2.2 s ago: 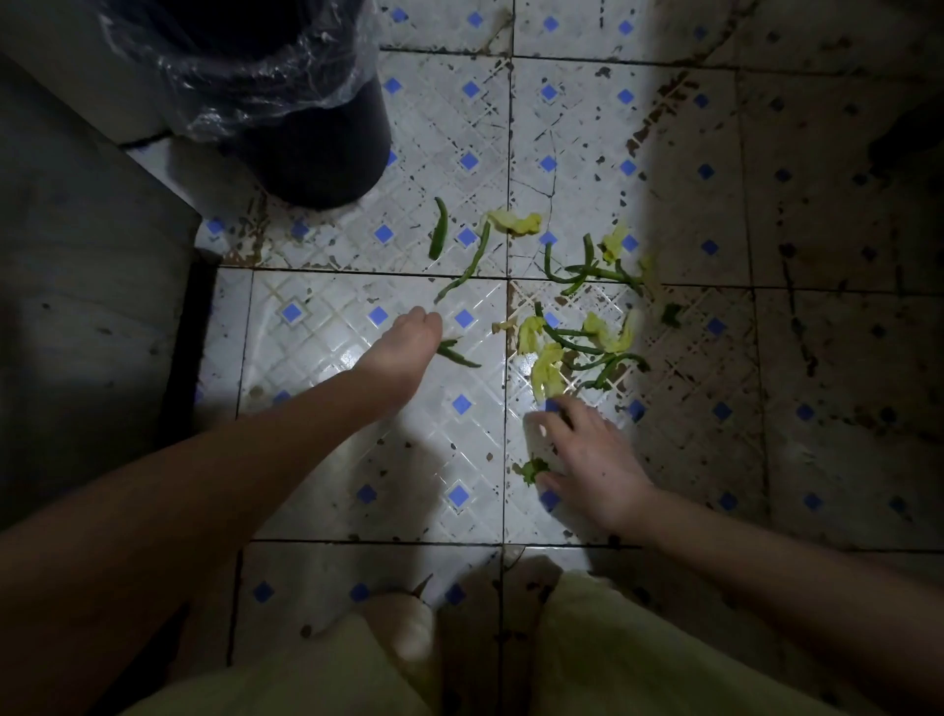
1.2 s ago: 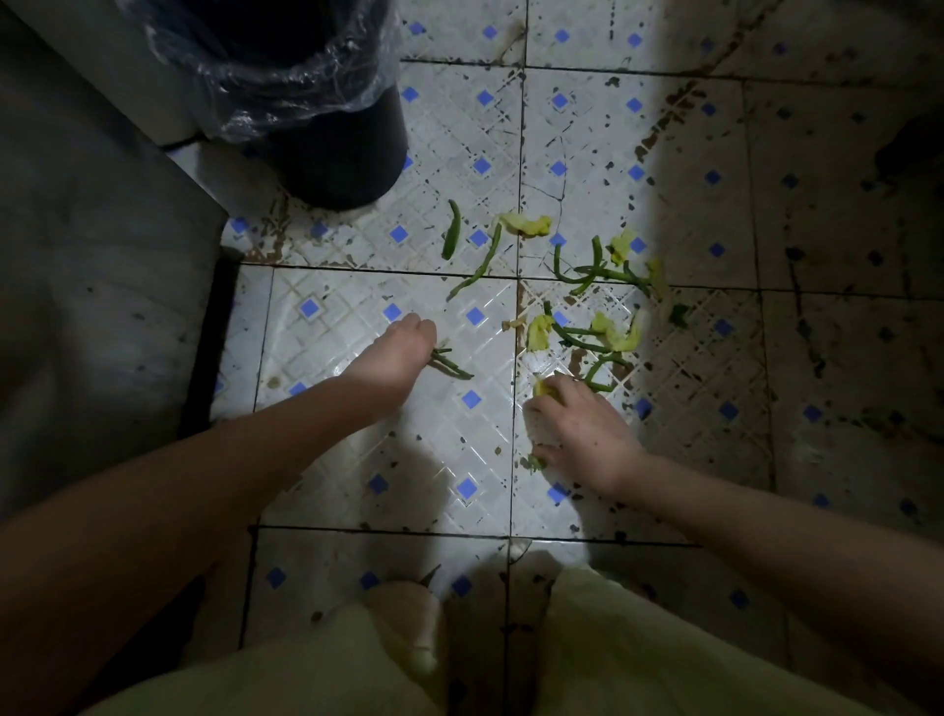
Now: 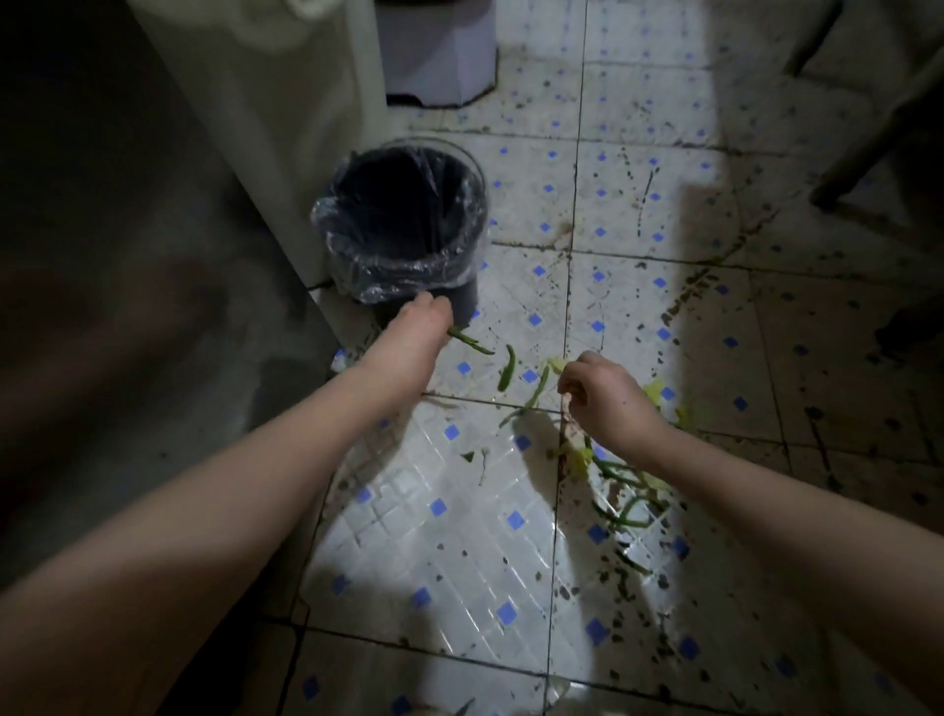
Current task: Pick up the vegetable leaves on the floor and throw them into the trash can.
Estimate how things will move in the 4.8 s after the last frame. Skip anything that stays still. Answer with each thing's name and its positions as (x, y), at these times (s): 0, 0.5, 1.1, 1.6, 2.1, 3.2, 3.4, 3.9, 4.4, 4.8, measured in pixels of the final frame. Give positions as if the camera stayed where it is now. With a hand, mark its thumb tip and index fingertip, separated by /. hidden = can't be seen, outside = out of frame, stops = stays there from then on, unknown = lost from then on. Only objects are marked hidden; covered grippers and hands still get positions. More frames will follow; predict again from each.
bunch of green vegetable strips: (468, 341) (415, 195) hidden hidden hidden hidden hidden hidden hidden hidden
yellow leaf with long green strips: (544, 378) (544, 378) (544, 378) (544, 378) (544, 378) (544, 378) (544, 378) (561, 368) (564, 376) (566, 381)
bunch of green strips and leaf bits: (659, 399) (659, 399) (659, 399) (659, 399) (659, 399) (659, 399) (659, 399) (625, 391) stops
left hand: (427, 337)/(440, 332) (371, 195)/(394, 179) (355, 214)/(380, 195) (376, 235)/(367, 214) (446, 240)/(438, 221) (500, 384)/(525, 358) (507, 376)/(538, 347) (570, 370)/(553, 337) (524, 377)/(555, 357) (528, 377)/(556, 362)
right hand: (580, 396)/(560, 390) (555, 239)/(530, 232) (488, 168)/(471, 166) (423, 150)/(406, 142) (513, 209)/(499, 189) (628, 358)/(623, 357) (627, 362)/(625, 361) (637, 370)/(628, 367) (638, 383)/(623, 383) (635, 386)/(625, 383)

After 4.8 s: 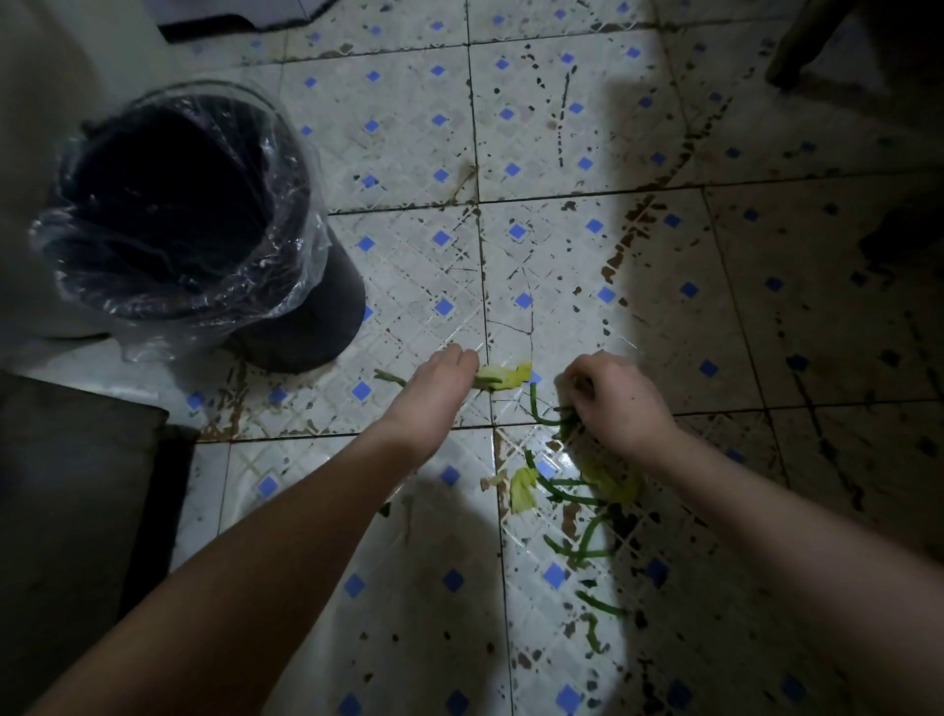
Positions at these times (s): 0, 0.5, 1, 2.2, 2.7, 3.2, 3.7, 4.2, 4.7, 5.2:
yellow leaf with long green strips: (496, 379) (461, 388) (468, 389) (441, 358) (329, 255) (179, 205) hidden hidden hidden hidden
bunch of green strips and leaf bits: (562, 410) (599, 393) (597, 389) (580, 384) (469, 297) (195, 165) outside outside hidden hidden
left hand: (444, 391)/(476, 364) (417, 400)/(439, 381) (425, 412)/(448, 381) (385, 374)/(408, 357) (245, 269)/(266, 238) (101, 210)/(122, 161) (113, 273)/(115, 203) (76, 312)/(41, 242) (106, 353)/(79, 308) (170, 263)/(136, 198)
right hand: (577, 380)/(564, 376) (549, 431)/(536, 408) (587, 401)/(584, 366) (605, 364)/(572, 343) (540, 266)/(498, 248) (391, 171)/(344, 147) (280, 120)/(219, 107) (73, 73)/(19, 59) (145, 140)/(116, 128) (340, 222)/(327, 184)

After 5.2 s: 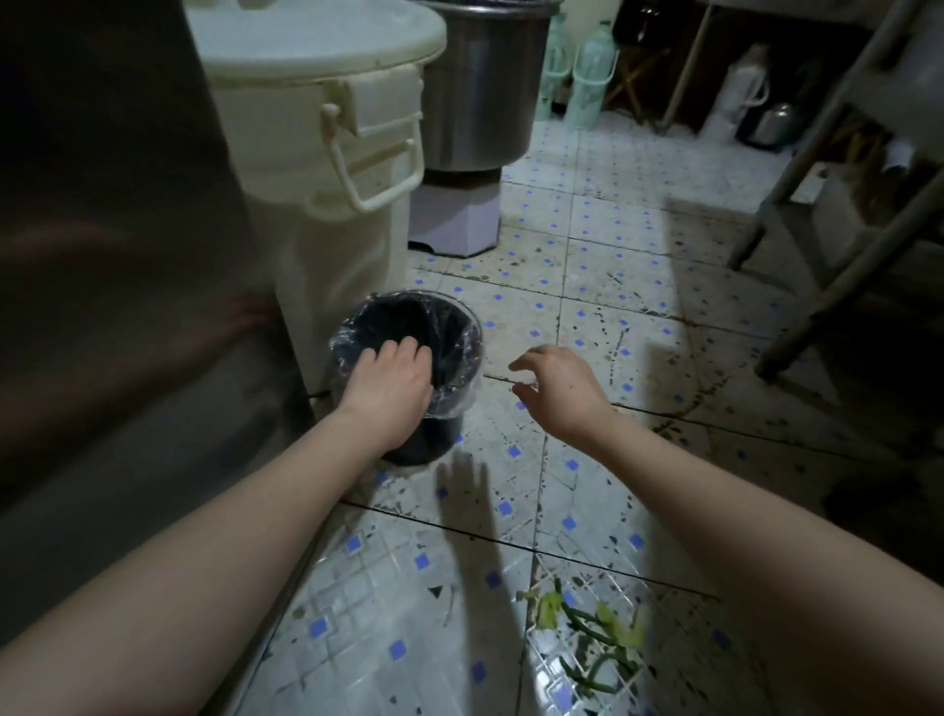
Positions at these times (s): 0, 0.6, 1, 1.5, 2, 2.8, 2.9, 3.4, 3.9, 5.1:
pale leaves with green stem: (619, 626) (619, 626) (619, 626) (619, 626) (591, 643) (613, 614) (608, 624) (607, 664) (597, 664) (671, 665)
yellow leaf with curved green strips: (565, 614) (565, 614) (565, 614) (565, 614) (565, 614) (565, 614) (565, 614) (564, 611) (555, 624) (581, 664)
left hand: (433, 376)/(425, 344) (524, 455)/(525, 424) (501, 572)/(506, 546) (510, 598)/(519, 567) (528, 599)/(539, 577) (523, 591)/(534, 572) (530, 598)/(540, 575) (562, 626)/(564, 580) (535, 594)/(548, 600) (565, 636)/(568, 628)
right hand: (514, 382)/(509, 362) (611, 484)/(605, 459) (624, 580)/(617, 550) (602, 661)/(610, 590) (590, 650)/(583, 625) (620, 631)/(611, 616) (621, 643)/(604, 621) (596, 689)/(608, 617) (607, 682)/(588, 646) (669, 674)/(665, 676)

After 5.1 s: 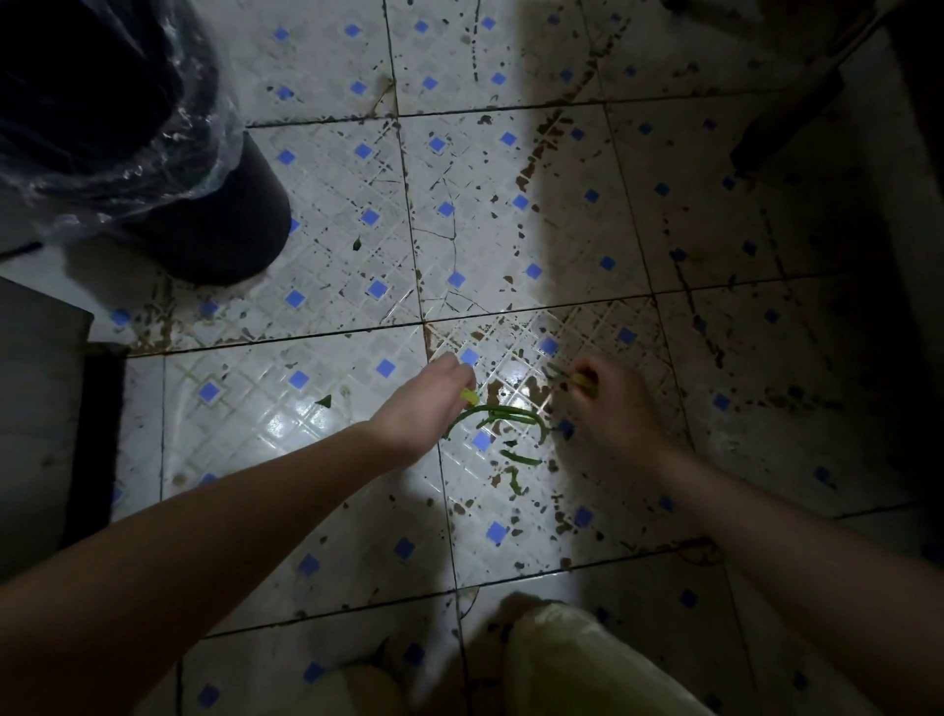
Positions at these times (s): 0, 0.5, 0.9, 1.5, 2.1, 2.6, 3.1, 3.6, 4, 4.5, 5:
pale leaves with green stem: (575, 379) (612, 389) (617, 390) (624, 396) (607, 395) (618, 400) (569, 359) (453, 251) (321, 108) outside (131, 124)
yellow leaf with curved green strips: (490, 410) (510, 411) (534, 422) (538, 448) (510, 425) (518, 424) (453, 345) (279, 210) (67, 53) hidden hidden
left hand: (469, 392)/(472, 384) (466, 392)/(485, 391) (513, 419)/(523, 409) (504, 432)/(523, 427) (471, 412)/(491, 403) (470, 411)/(499, 406) (405, 353)/(430, 331) (220, 213)/(246, 193) outside/(26, 33) (58, 141)/(67, 103) outside/(13, 111)
right hand: (574, 387)/(571, 390) (608, 397)/(599, 395) (608, 397)/(602, 394) (617, 401)/(609, 393) (599, 401)/(595, 396) (612, 411)/(601, 401) (561, 370)/(552, 354) (457, 252)/(436, 247) (330, 115)/(302, 102) outside (86, 50)/outside

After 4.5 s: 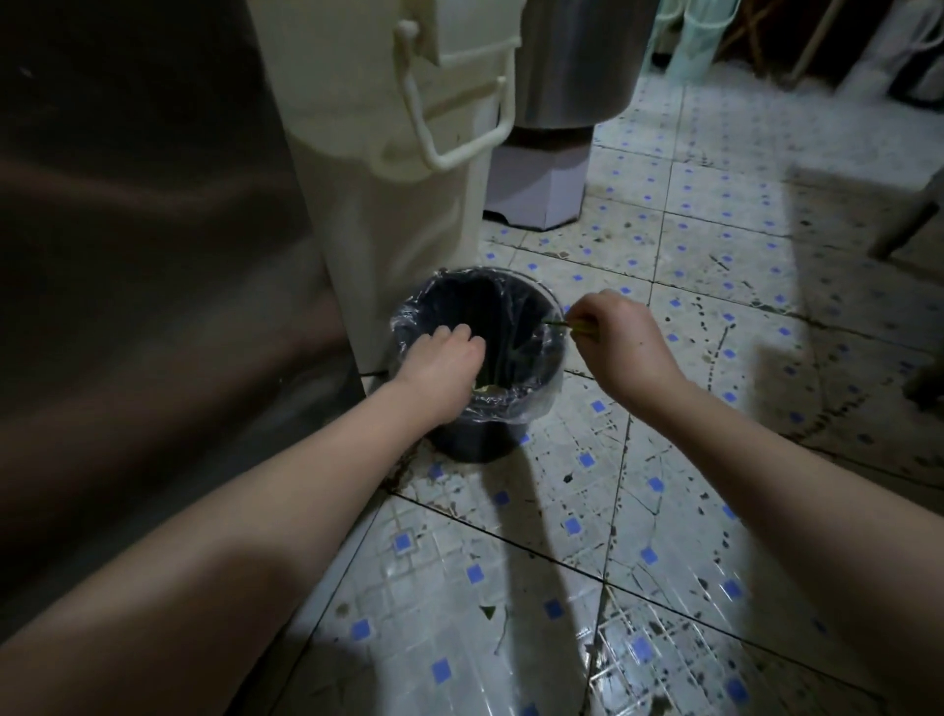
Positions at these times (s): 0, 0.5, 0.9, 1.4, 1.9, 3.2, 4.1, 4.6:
pale leaves with green stem: (575, 326) (501, 368) hidden hidden hidden hidden hidden hidden
left hand: (460, 364)/(474, 344) (427, 363)/(453, 346) (477, 367)/(479, 335) (517, 537)/(542, 498) (422, 679)/(461, 632) (508, 614)/(523, 619) (565, 475)/(565, 481) (569, 486)/(565, 492)
right hand: (584, 324)/(569, 319) (511, 331)/(504, 297) (558, 378)/(544, 336) (655, 517)/(638, 462) (647, 662)/(631, 610) (655, 669)/(643, 629) (665, 629)/(651, 593) (669, 625)/(660, 589)

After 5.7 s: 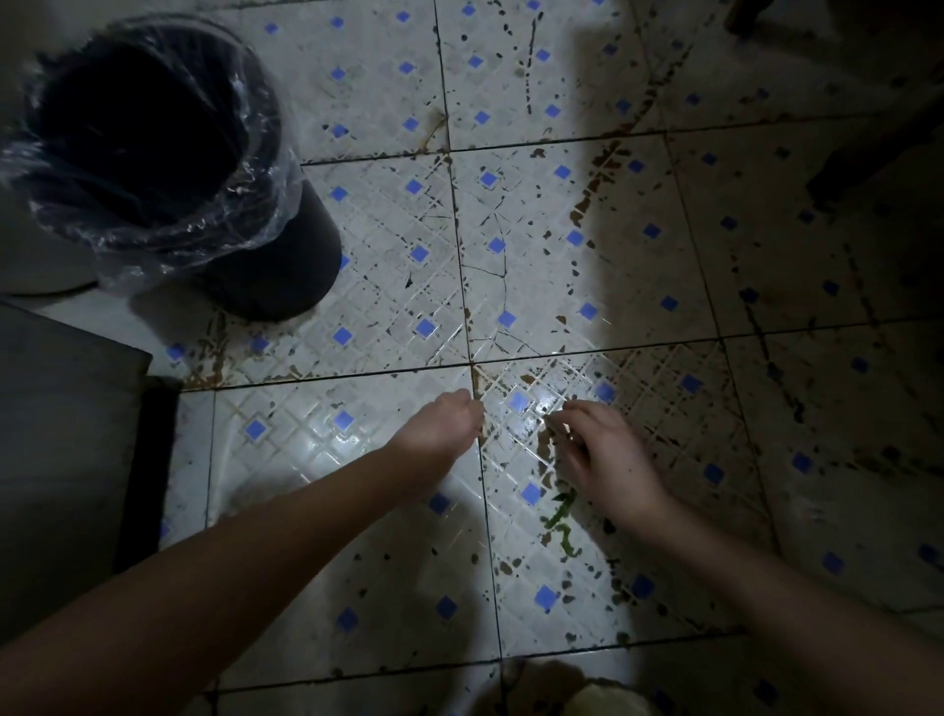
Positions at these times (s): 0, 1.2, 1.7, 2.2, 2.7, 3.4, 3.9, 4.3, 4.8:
ragged green vegetable strip: (562, 520) (562, 520) (562, 520) (562, 520) (557, 529) (564, 461) (490, 428) (470, 418) (465, 375)
left hand: (463, 438)/(472, 425) (405, 271)/(404, 278) (424, 302)/(429, 310) (456, 358)/(458, 362) (435, 404)/(438, 400) (399, 385)/(403, 370) (332, 387)/(354, 359) (303, 396)/(326, 377) (249, 279)/(262, 274)
right hand: (565, 444)/(548, 412) (530, 347)/(518, 330) (551, 390)/(541, 368) (562, 533)/(548, 481) (598, 594)/(559, 556) (594, 480)/(556, 451) (520, 435)/(491, 423) (499, 434)/(479, 418) (482, 383)/(470, 378)

